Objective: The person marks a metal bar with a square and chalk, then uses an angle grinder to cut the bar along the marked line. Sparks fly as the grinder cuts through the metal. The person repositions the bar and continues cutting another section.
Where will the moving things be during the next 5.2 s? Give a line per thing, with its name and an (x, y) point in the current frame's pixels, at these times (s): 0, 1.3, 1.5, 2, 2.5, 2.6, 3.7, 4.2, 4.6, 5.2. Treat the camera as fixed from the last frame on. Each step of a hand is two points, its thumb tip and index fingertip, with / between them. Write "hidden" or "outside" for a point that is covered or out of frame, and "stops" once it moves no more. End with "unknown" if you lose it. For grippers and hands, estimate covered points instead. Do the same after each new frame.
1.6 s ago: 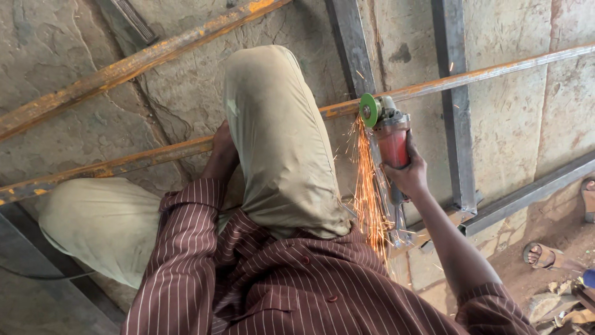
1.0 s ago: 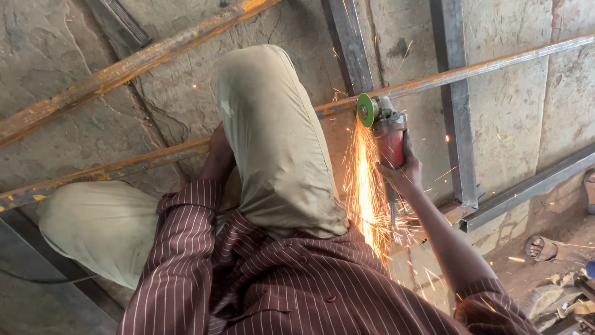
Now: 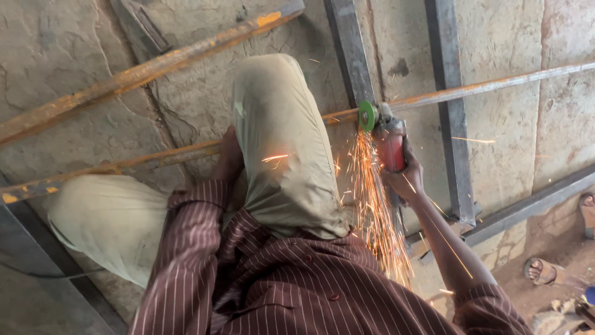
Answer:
red angle grinder with green disc: (390, 147) (389, 164) (386, 158) (381, 145) (382, 138) (383, 134) (385, 146) (383, 145) (384, 139) (389, 128)
long rusty square metal bar: (195, 151) (188, 147) (188, 115) (191, 123) (195, 127) (197, 125) (199, 124) (200, 123) stops
left hand: (255, 137)/(255, 131) (246, 129)/(243, 127) (248, 104)/(237, 92) (250, 112)/(241, 90) (250, 113)/(244, 89) (252, 113)/(246, 89) (260, 111)/(250, 88) (258, 113)/(252, 95) (264, 108)/(254, 92) (256, 108)/(249, 99)
right hand: (382, 173)/(402, 144) (379, 184)/(401, 158) (378, 180)/(399, 155) (372, 164)/(388, 145) (373, 158)/(392, 132) (374, 157)/(395, 130) (374, 165)/(394, 141) (373, 163)/(397, 134) (374, 159)/(397, 130) (379, 148)/(403, 118)

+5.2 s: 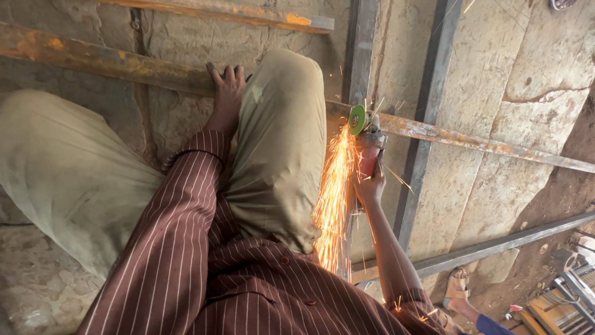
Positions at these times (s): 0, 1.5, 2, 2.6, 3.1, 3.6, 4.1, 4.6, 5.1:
red angle grinder with green disc: (368, 155) (367, 154) (369, 151) (367, 141) (367, 152) (367, 150) (372, 157) (365, 246) (379, 251)
long rusty square metal bar: (186, 79) (184, 78) (184, 80) (174, 80) (183, 81) (178, 79) (167, 74) (149, 86) (154, 99)
left hand: (249, 90)/(245, 78) (248, 87)/(249, 66) (255, 89)/(251, 65) (241, 83)/(252, 56) (256, 88)/(257, 61) (243, 89)/(252, 61) (234, 102)/(234, 69) (199, 103)/(200, 71) (199, 93)/(199, 78)
right hand: (354, 170)/(382, 151) (355, 170)/(376, 152) (355, 167)/(375, 150) (355, 157)/(376, 142) (355, 167)/(376, 150) (354, 167)/(374, 151) (359, 170)/(374, 158) (349, 251)/(353, 244) (366, 258)/(356, 247)

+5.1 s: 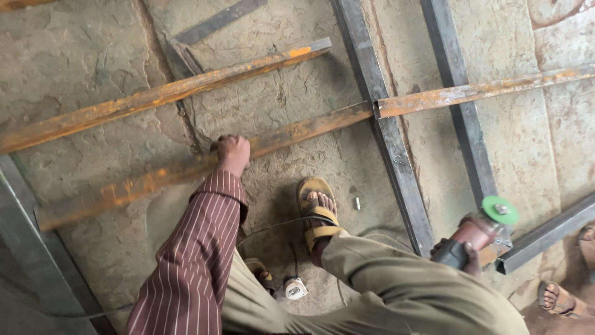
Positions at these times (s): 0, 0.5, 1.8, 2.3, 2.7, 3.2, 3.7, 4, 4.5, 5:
red angle grinder with green disc: (472, 237) (446, 214) (475, 204) (371, 157) (339, 128) (328, 113) (294, 104) (303, 114) (328, 138) (314, 141)
long rusty square metal bar: (209, 164) (222, 223) stops
black cutting disc: hidden hidden hidden hidden hidden hidden outside (380, 189) (311, 194) (306, 201)
left hand: (240, 150)/(236, 138) (330, 193)/(332, 188) (429, 239)/(435, 205) (382, 153)/(375, 141) (342, 116)/(329, 84) (366, 99)/(353, 71) (290, 85)/(286, 64) (295, 87)/(301, 67) (343, 139)/(313, 90) (333, 144)/(299, 93)
right hand: (462, 250)/(444, 242) (445, 219)/(424, 215) (440, 200)/(435, 197) (356, 186)/(362, 170) (551, 289)/(551, 259) outside (546, 250)/(560, 253) (402, 182)/(420, 169) (316, 193)/(317, 169) (301, 196)/(304, 167)

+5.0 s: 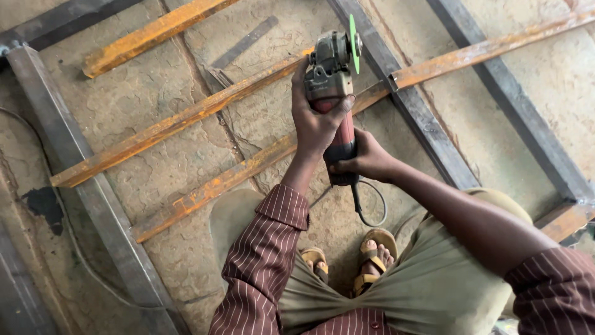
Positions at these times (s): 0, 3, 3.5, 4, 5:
red angle grinder with green disc: (335, 107) (368, 156) (368, 156) (369, 155) (345, 127)
left hand: (350, 100)/(310, 59) (389, 157)/(360, 111) (389, 158)/(360, 112) (388, 157)/(360, 111) (366, 96)/(363, 61)

